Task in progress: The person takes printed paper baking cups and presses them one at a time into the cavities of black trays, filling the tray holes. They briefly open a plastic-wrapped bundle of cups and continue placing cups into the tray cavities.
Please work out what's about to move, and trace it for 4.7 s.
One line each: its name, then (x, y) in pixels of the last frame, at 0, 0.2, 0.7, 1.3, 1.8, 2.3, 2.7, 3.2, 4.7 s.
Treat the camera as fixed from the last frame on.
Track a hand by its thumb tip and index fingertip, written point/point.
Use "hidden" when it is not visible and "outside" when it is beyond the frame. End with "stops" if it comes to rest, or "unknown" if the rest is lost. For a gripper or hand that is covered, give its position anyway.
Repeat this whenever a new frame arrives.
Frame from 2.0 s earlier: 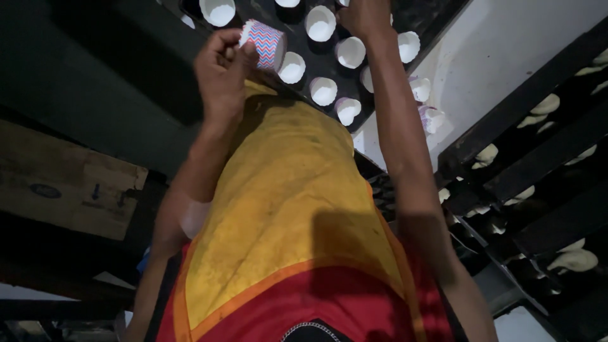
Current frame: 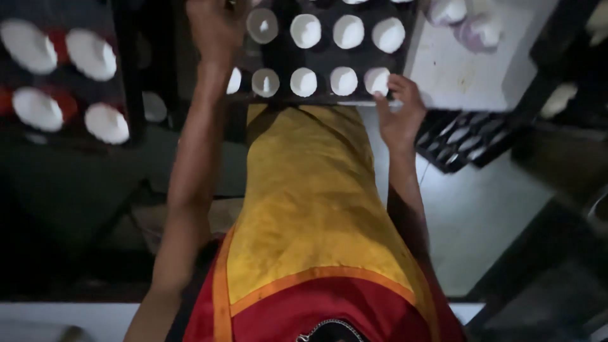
zigzag-printed paper baking cup: hidden hidden (336, 70) (349, 111) (346, 113) (351, 112) (353, 110) (348, 92) (296, 16)
small stack of zigzag-printed baking cups: (478, 33) (478, 33) (478, 33) (478, 33) (478, 33) (478, 33) (478, 33) (478, 33) (481, 76)
left hand: outside outside (322, 82)/(320, 60) (342, 122)/(338, 104) (339, 119)/(333, 106) (340, 118)/(333, 119) (339, 120)/(335, 120) (328, 100)/(322, 100) (271, 18)/outside
right hand: (376, 92)/(390, 77) (405, 122)/(415, 117) (345, 118)/(375, 100) (339, 125)/(353, 98) (340, 122)/(354, 99) (347, 121)/(367, 111) (352, 119)/(367, 110) (333, 129)/(371, 102) (466, 78)/(504, 71)

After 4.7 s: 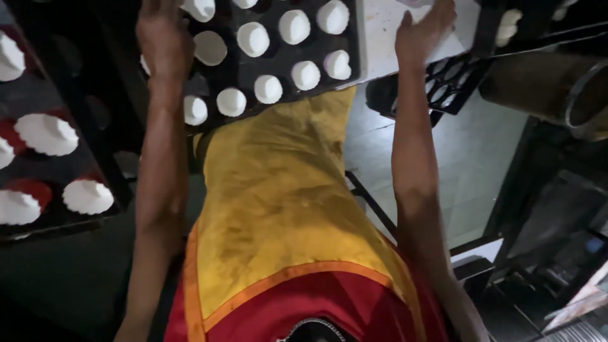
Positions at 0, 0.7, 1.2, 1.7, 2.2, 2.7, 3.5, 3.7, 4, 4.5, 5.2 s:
small stack of zigzag-printed baking cups: (418, 4) (348, 56) (299, 104) (249, 109) (274, 113) (256, 119) (224, 106) (216, 99) (172, 108) (76, 147) outside
crumpled zigzag-printed baking cup: hidden hidden hidden (338, 90) (324, 98) (323, 100) (405, 24) stops
zigzag-printed paper baking cup: hidden hidden hidden hidden hidden hidden hidden hidden (213, 74) (138, 11) (142, 10)
left hand: (177, 18)/outside (295, 106)/(263, 29) (303, 118)/(299, 74) (283, 135)/(267, 69) (299, 135)/(281, 75) (302, 140)/(286, 87) (274, 134)/(255, 84) (266, 118)/(240, 75) (232, 117)/(202, 83) (132, 138)/(110, 120) (92, 94)/(27, 94)
right hand: (407, 12)/outside (360, 76)/(375, 66) (319, 120)/(326, 124) (329, 118)/(346, 125) (296, 129)/(307, 130) (312, 123)/(320, 126) (389, 25)/(412, 13) (267, 98)/(265, 85) (219, 89)/(214, 88) (149, 34)/(141, 31) (141, 49)/(127, 38)

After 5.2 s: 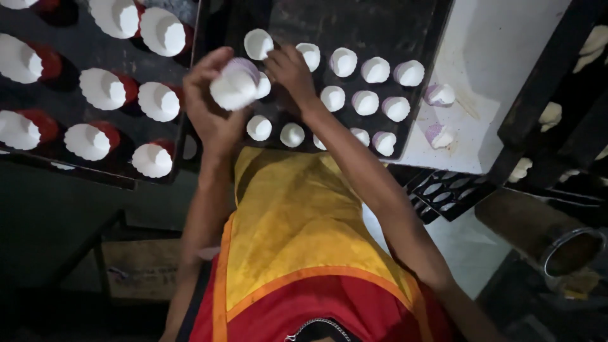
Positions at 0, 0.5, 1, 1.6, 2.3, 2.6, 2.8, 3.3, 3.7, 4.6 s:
zigzag-printed paper baking cup: (307, 57) (307, 57) (307, 57) (307, 57) (307, 57) (307, 57) (315, 50) (348, 51) (388, 129) (400, 153)
small stack of zigzag-printed baking cups: (235, 85) (315, 110) (310, 9) (300, 11) (314, 14) stops
left hand: (254, 92)/(217, 73) (306, 124)/(286, 114) (288, 15)/(292, 2) (273, 15)/(284, 1) (297, 22)/outside (317, 56)/(329, 46) (310, 57)/(319, 52) (343, 64)/(346, 59) (377, 140)/(381, 135) (382, 157)/(384, 151)
right hand: (268, 70)/(265, 59) (334, 127)/(336, 118) (401, 159)/(404, 157) (408, 175)/(407, 174) (395, 176)/(396, 174) (392, 172)/(391, 172) (392, 172)/(392, 173) (409, 162)/(414, 161) (387, 136)/(406, 124) (393, 154)/(399, 144)

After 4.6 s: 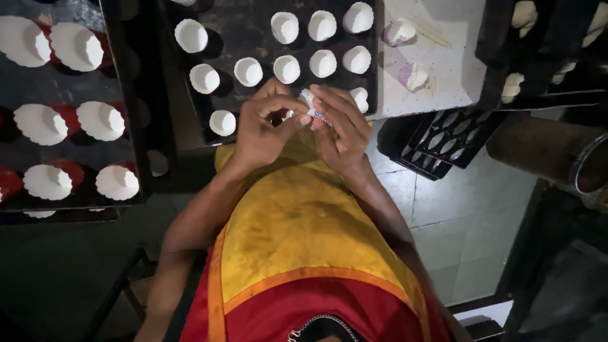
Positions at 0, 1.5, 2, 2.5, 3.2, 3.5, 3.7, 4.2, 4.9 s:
zigzag-printed paper baking cup: (314, 107) (249, 25) (237, 26) stops
zigzag-printed paper baking cup: (285, 28) (285, 28) (285, 28) (285, 28) (297, 29) (333, 107) (335, 118) (344, 125) (322, 133)
left hand: (308, 119)/(307, 111) (246, 41)/(248, 37) (242, 48)/(244, 41) (233, 15)/(232, 7) (282, 40)/(285, 34) (308, 117)/(312, 114) (305, 129)/(307, 124) (317, 131)/(317, 114) (310, 126)/(308, 119)
right hand: (315, 111)/(315, 97) (323, 118)/(330, 99) (334, 118)/(338, 106) (341, 119)/(344, 108) (339, 119)/(341, 108) (313, 135)/(351, 65) (309, 145)/(340, 81) (326, 133)/(346, 109) (300, 147)/(324, 109)

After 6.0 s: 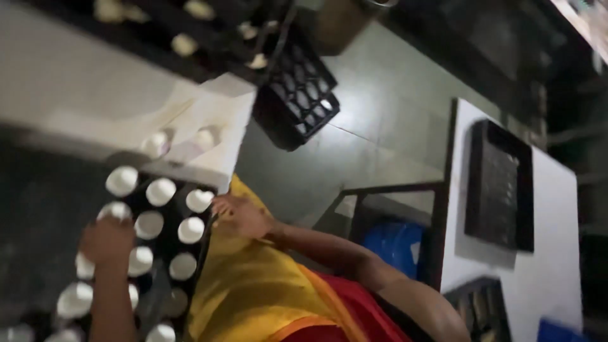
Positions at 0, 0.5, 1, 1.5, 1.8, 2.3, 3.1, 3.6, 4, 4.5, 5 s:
zigzag-printed paper baking cup: (114, 215) (107, 211) (191, 229) (189, 241) (177, 246) (175, 239) (117, 178) (111, 179) (103, 185) (104, 183) (59, 230)
left hand: (131, 218)/(118, 225) (105, 231)/(98, 233) (180, 255)/(180, 247) (183, 263)/(181, 253) (172, 266)/(169, 259) (168, 258)/(167, 251) (116, 189)/(113, 187) (89, 209)/(86, 194) (111, 201)/(108, 190) (105, 193)/(106, 183) (83, 330)/(65, 334)
right hand: (220, 225)/(214, 200) (209, 222)/(204, 198) (199, 252)/(174, 229) (209, 256)/(193, 227) (192, 256)/(185, 232) (187, 249)/(175, 224) (223, 204)/(220, 183) (225, 195)/(223, 175) (226, 195)/(224, 177) (230, 194)/(228, 178) (227, 214)/(222, 206)

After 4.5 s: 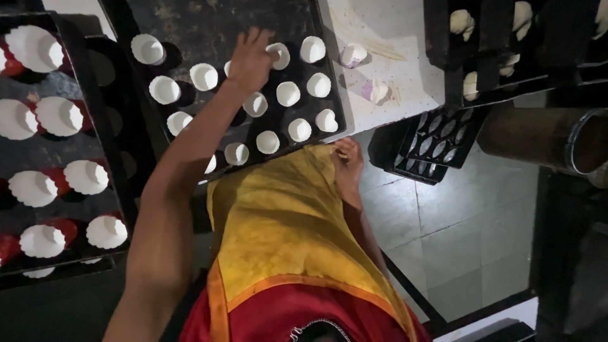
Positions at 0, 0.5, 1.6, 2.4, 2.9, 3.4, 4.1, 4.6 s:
zigzag-printed paper baking cup: (276, 56) (246, 61) hidden hidden hidden hidden hidden hidden
left hand: (266, 62)/(274, 57) (179, 141)/(173, 131) outside outside outside outside outside outside
right hand: (331, 152)/(342, 140) (308, 160)/(311, 152) outside/(131, 341) (54, 255)/(82, 232) (83, 321)/(105, 300) outside/(99, 340) outside outside

